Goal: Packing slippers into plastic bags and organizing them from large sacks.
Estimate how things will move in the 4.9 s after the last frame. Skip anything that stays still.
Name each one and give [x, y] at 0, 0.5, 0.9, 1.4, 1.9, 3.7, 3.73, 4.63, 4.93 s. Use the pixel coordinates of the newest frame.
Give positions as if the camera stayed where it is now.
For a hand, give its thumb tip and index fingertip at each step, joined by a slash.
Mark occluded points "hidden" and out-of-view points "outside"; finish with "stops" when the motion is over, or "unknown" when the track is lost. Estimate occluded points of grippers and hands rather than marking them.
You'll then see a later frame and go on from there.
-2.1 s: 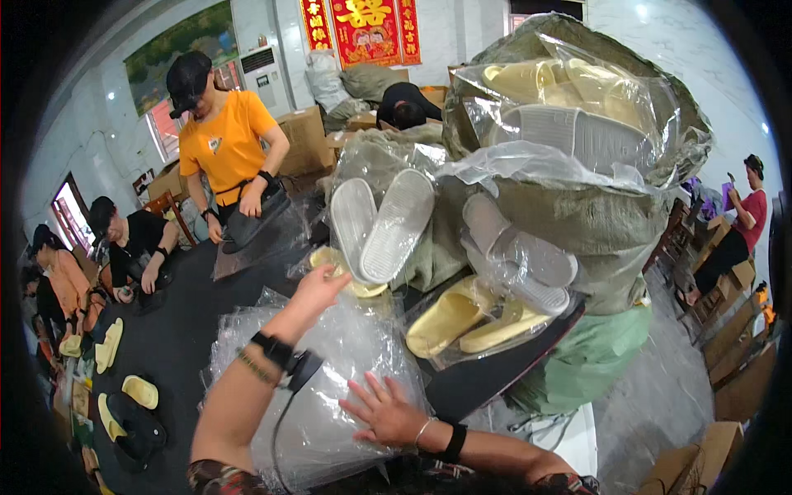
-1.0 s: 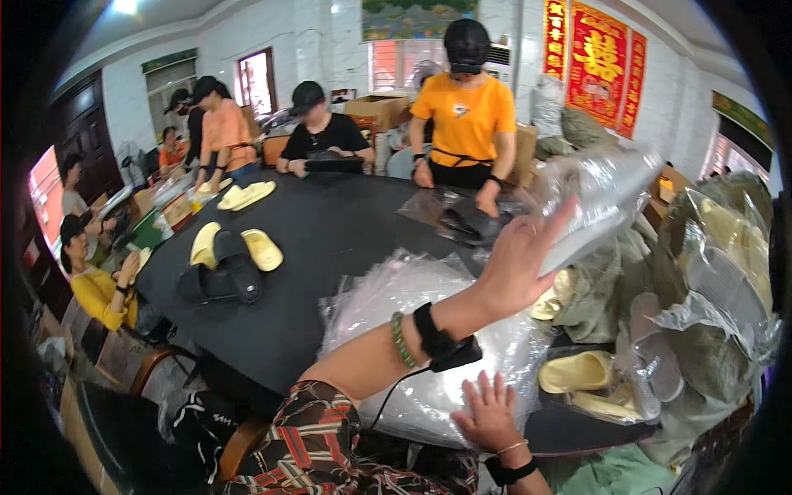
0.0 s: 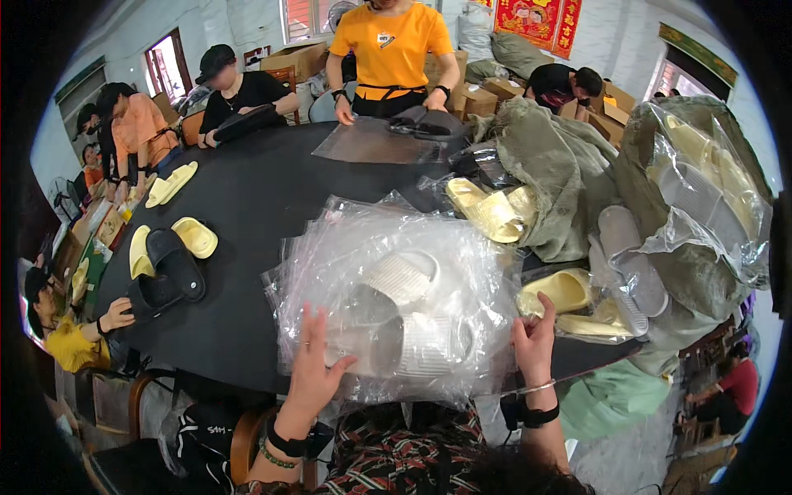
pair of white slippers: [402, 316] [402, 316] [401, 327] [388, 324] [393, 325] [346, 236] [339, 232] [254, 340] [211, 318]
clear plastic slipper bag: [408, 324] [399, 331] [410, 330] [399, 323] [401, 325] [388, 313] [385, 313] [386, 336] [386, 327]
left hand: [343, 355]/[328, 316] [331, 341]/[324, 328] [375, 336]/[388, 315] [433, 348]/[418, 297] [406, 335]/[422, 312] [342, 223]/[346, 218] [336, 222]/[340, 216] [242, 341]/[240, 331] [189, 323]/[184, 310]
right hand: [513, 324]/[538, 296] [482, 333]/[494, 295] [463, 342]/[472, 311] [469, 336]/[470, 308] unknown

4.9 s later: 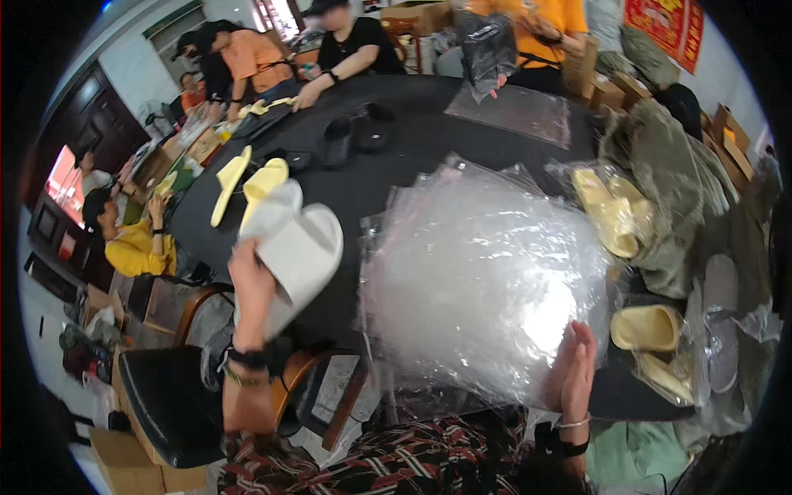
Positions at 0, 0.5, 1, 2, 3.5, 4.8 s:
pair of white slippers: [287, 254] [211, 210] stops
pair of yellow slippers: [652, 346] [652, 346] [652, 346] [652, 346] [632, 308] [499, 294]
clear plastic slipper bag: [470, 309] [470, 309] [482, 308] [486, 299] hidden hidden
clear plastic slipper bag: [653, 351] [653, 351] [653, 351] [653, 351] [620, 337] [499, 306]
left hand: [262, 253]/[259, 239] [339, 248]/[322, 258] [375, 316]/[370, 301] [377, 252]/[380, 219] [460, 346]/[464, 311] [392, 285]/[422, 286]
right hand: [581, 345]/[579, 324] [572, 345]/[570, 325] [575, 363]/[601, 341] [551, 384]/[577, 357] [641, 352]/[676, 332] [605, 321]/[632, 301]

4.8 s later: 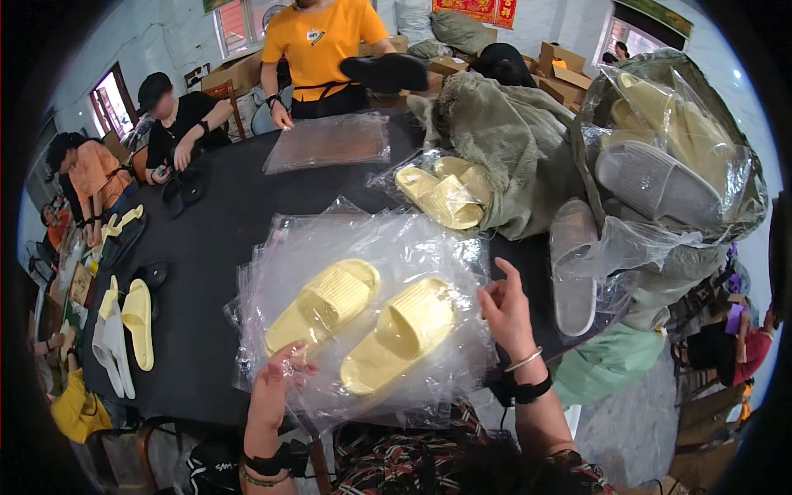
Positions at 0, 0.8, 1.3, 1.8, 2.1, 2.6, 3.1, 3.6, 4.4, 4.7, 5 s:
pair of yellow slippers: [361, 322] [335, 336] [339, 335] [320, 346] [223, 384] [249, 385] [216, 331] [350, 275] [352, 309] [291, 291] [318, 353]
clear plastic slipper bag: [369, 332] [343, 347] [341, 347] [334, 354] [311, 360] [331, 359] [355, 347] [349, 344] [333, 347] [324, 349] [322, 358]
left hand: [269, 357]/[300, 344] [236, 358]/[253, 348] [335, 371]/[320, 309] [321, 354]/[329, 338] [224, 384]/[228, 373] [242, 389]/[248, 379] [200, 333]/[206, 309] [354, 264]/[354, 253] [365, 297]/[360, 284] [290, 273]/[285, 264] [329, 351]/[332, 333]
right hand: [480, 293]/[498, 263] [449, 342]/[458, 295] [418, 377]/[419, 322] [405, 367]/[416, 322] [393, 373]/[398, 328] [387, 388]/[380, 346] [390, 387]/[384, 362] [392, 398]/[387, 371] [433, 378]/[420, 355] [428, 383]/[414, 358] [432, 380]/[418, 351]

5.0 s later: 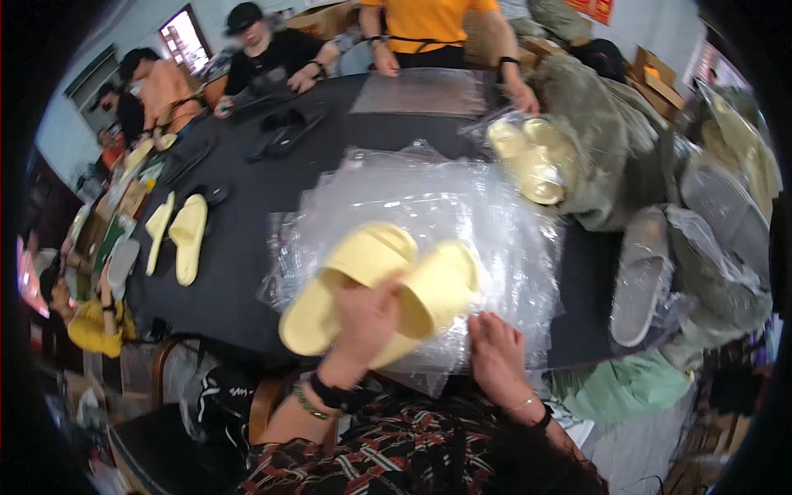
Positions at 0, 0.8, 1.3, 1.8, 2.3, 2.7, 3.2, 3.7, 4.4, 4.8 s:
pair of yellow slippers: [381, 295] [234, 258] [160, 299] [160, 299] [160, 299] [160, 299] [160, 299] hidden hidden hidden
clear plastic slipper bag: [377, 303] [384, 292] [377, 295] [386, 294] [362, 311] hidden hidden hidden hidden hidden
left hand: [388, 297]/[395, 279] [242, 237]/[238, 229] [235, 240]/[228, 240] [276, 306]/[259, 293] [268, 269]/[263, 239] [379, 332]/[357, 278] [396, 369]/[394, 317] [307, 275]/[278, 247] [287, 262]/[257, 243] [286, 267]/[271, 249]
right hand: [480, 352]/[475, 319] [489, 358]/[475, 327] [487, 353]/[474, 325] [466, 330]/[486, 289] [442, 365]/[455, 334] [466, 298]/[477, 270] [499, 284]/[510, 274] [433, 322]/[474, 281] [456, 314]/[474, 318] [465, 310]/[482, 284]

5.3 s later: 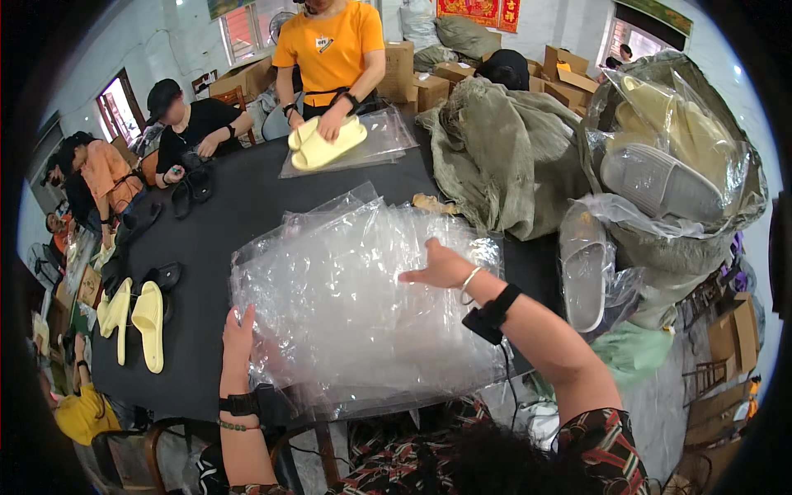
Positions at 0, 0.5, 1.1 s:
stack of clear plastic bags: [368, 303] [375, 297] [376, 281]
left hand: [248, 308]/[235, 307] [263, 316]/[248, 305] [247, 332]/[244, 313]
right hand: [401, 279]/[430, 246] [437, 285]/[457, 273] [461, 274]/[460, 257]

